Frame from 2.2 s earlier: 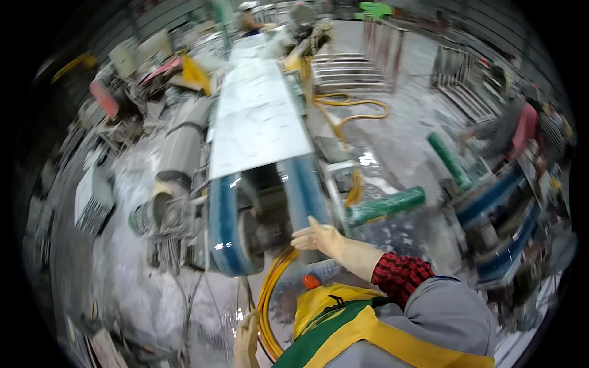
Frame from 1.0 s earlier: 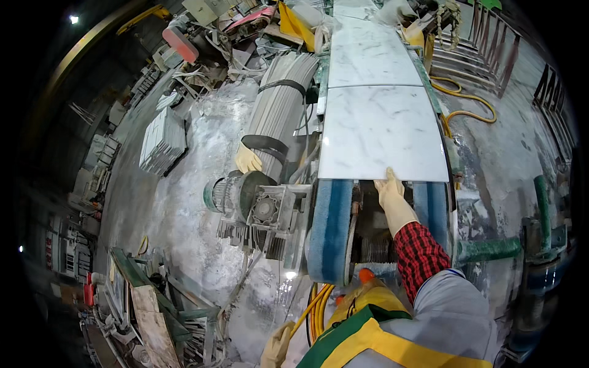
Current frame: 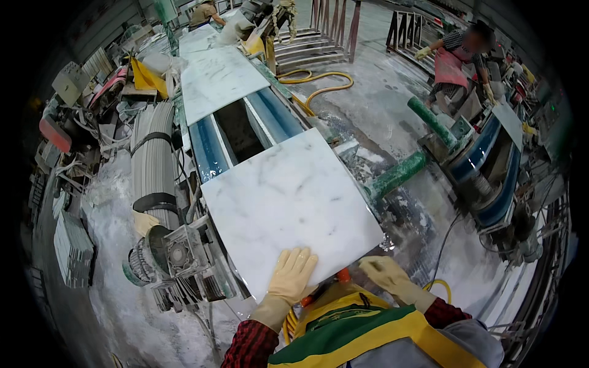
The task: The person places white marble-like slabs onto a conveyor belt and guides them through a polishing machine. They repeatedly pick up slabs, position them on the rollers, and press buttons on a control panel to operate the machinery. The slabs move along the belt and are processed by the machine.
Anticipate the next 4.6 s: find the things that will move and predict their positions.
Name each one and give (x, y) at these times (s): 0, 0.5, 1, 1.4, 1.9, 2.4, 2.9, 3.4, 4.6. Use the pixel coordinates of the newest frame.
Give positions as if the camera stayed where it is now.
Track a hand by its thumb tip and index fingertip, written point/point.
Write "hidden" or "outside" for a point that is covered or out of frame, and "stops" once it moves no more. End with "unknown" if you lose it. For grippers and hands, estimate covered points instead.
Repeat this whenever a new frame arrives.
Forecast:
white marble slab: (290, 209) (288, 195) (285, 206) (285, 221) (287, 232) (287, 234) (292, 233) (299, 235) (314, 232)
left hand: (315, 284)/(315, 257) (313, 280)/(316, 262) (312, 280)/(317, 264) (318, 285)/(319, 265) (322, 292)/(320, 268) (323, 293)/(319, 270) (242, 234)/(223, 221) (237, 231)/(219, 220) (250, 251)/(240, 229)
right hand: (363, 267)/(363, 265) (344, 210)/(351, 184) (331, 169)/(335, 146) (384, 267)/(387, 248) (372, 236)/(376, 216) (377, 253)/(373, 256) (372, 255)/(367, 262) (369, 258)/(365, 263) (355, 289)/(351, 279)

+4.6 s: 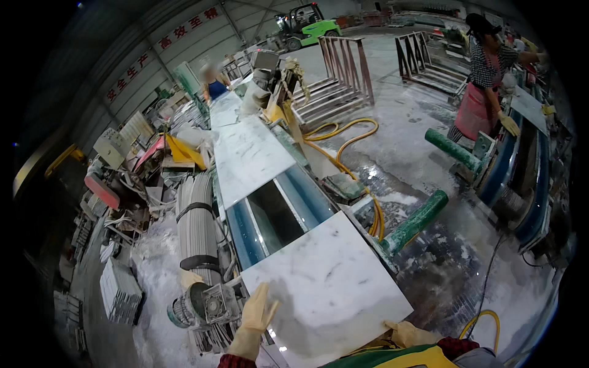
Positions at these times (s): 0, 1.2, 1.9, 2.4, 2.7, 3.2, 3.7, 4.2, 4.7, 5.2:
white marble slab: (324, 290) (422, 211) (480, 246) (496, 219) (501, 214) (508, 202) (515, 185) (516, 178) (521, 160) (523, 146)
left hand: (276, 305)/(266, 288) (366, 194)/(356, 207) (459, 205)/(451, 211) (476, 176)/(467, 186) (476, 175)/(470, 185) (475, 183)/(470, 190) (485, 179)/(481, 192) (495, 177)/(492, 177) (501, 156)/(501, 162) (506, 142)/(508, 148)
right hand: (383, 336)/(381, 327) (490, 257)/(484, 255) (527, 241)/(525, 245) (534, 228)/(536, 221) (529, 249)/(521, 251) (527, 247)/(524, 247) (530, 229)/(521, 236) (529, 215)/(522, 217) (533, 191)/(529, 190) (537, 171)/(533, 171)

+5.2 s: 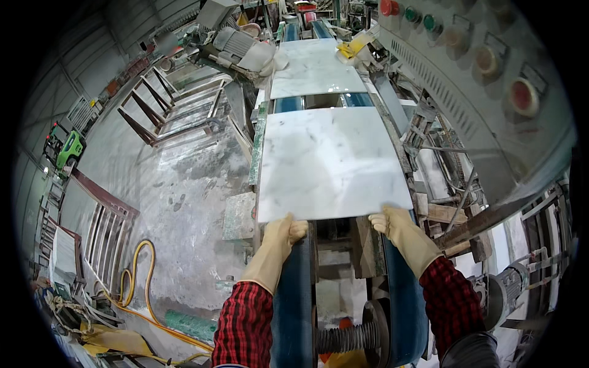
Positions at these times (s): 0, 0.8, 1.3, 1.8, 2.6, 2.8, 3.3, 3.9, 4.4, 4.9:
white marble slab: (331, 160) (323, 134) (321, 131) (315, 126) (330, 111) stops
left hand: (289, 213)/(299, 220) (291, 177)/(301, 184) (289, 170)/(299, 178) (322, 269)/(319, 277) (299, 150)/(295, 123) (325, 26)/(330, 28) outside (357, 325)/(365, 316) outside outside
right hand: (383, 205)/(375, 212) (377, 170)/(369, 177) (376, 163)/(369, 170) (383, 157)/(373, 163) unknown

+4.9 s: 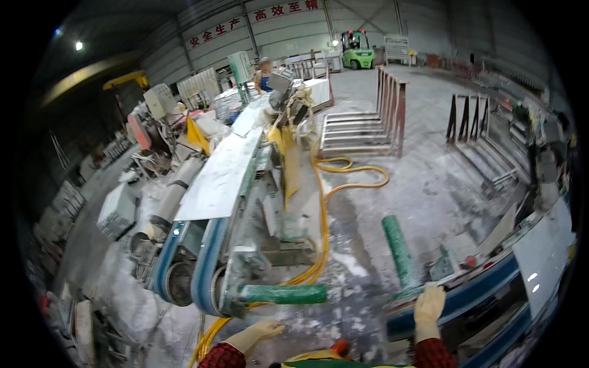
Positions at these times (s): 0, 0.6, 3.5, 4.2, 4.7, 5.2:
left hand: (285, 328)/(283, 328) (222, 277)/(217, 269) unknown
right hand: (424, 294)/(428, 288) (426, 294)/(431, 290) (332, 283)/(337, 295) (331, 285)/(337, 295) (338, 284)/(343, 295) (334, 289)/(341, 298)

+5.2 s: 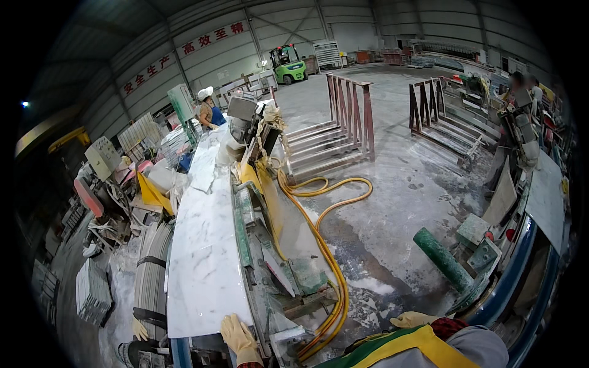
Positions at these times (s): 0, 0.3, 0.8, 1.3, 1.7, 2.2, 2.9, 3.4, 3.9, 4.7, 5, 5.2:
left hand: (242, 325)/(233, 317) (242, 325)/(233, 318) (241, 327)/(232, 320) (242, 329)/(233, 323) (244, 332)/(235, 326) (247, 335)/(237, 327) (248, 337)/(238, 331) (247, 341)/(237, 333) (247, 343)/(235, 335) (247, 347)/(236, 338) stops
right hand: (392, 324)/(397, 327) (394, 322)/(398, 326) (392, 322)/(396, 325) (391, 322)/(396, 325) (390, 322)/(396, 327) (397, 321)/(400, 326) (407, 328)/(397, 321) (402, 330)/(392, 323) (392, 323)/(393, 325) (401, 327)/(392, 318) (396, 328)/(389, 322) (395, 327)/(389, 322)

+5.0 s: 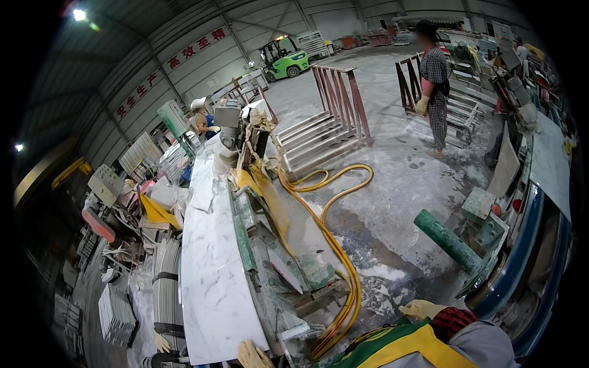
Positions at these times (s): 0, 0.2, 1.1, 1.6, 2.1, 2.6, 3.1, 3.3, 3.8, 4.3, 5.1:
left hand: (260, 349)/(248, 341) (260, 350)/(248, 343) (247, 349)/(238, 346) (251, 353)/(238, 345) (247, 350)/(235, 346) (246, 352)/(235, 351) (247, 356)/(236, 353) (248, 356)/(237, 354) (249, 358)/(238, 356) (249, 361)/(239, 358) (250, 363)/(239, 361)
right hand: (407, 315)/(399, 310) (405, 314)/(400, 310) (400, 312)/(406, 313) (410, 317)/(408, 312) (412, 318)/(407, 311) (415, 316)/(408, 311) (416, 316)/(407, 311) (416, 319)/(404, 313) (416, 318)/(404, 312) (416, 318)/(405, 312) (424, 320)/(409, 312)

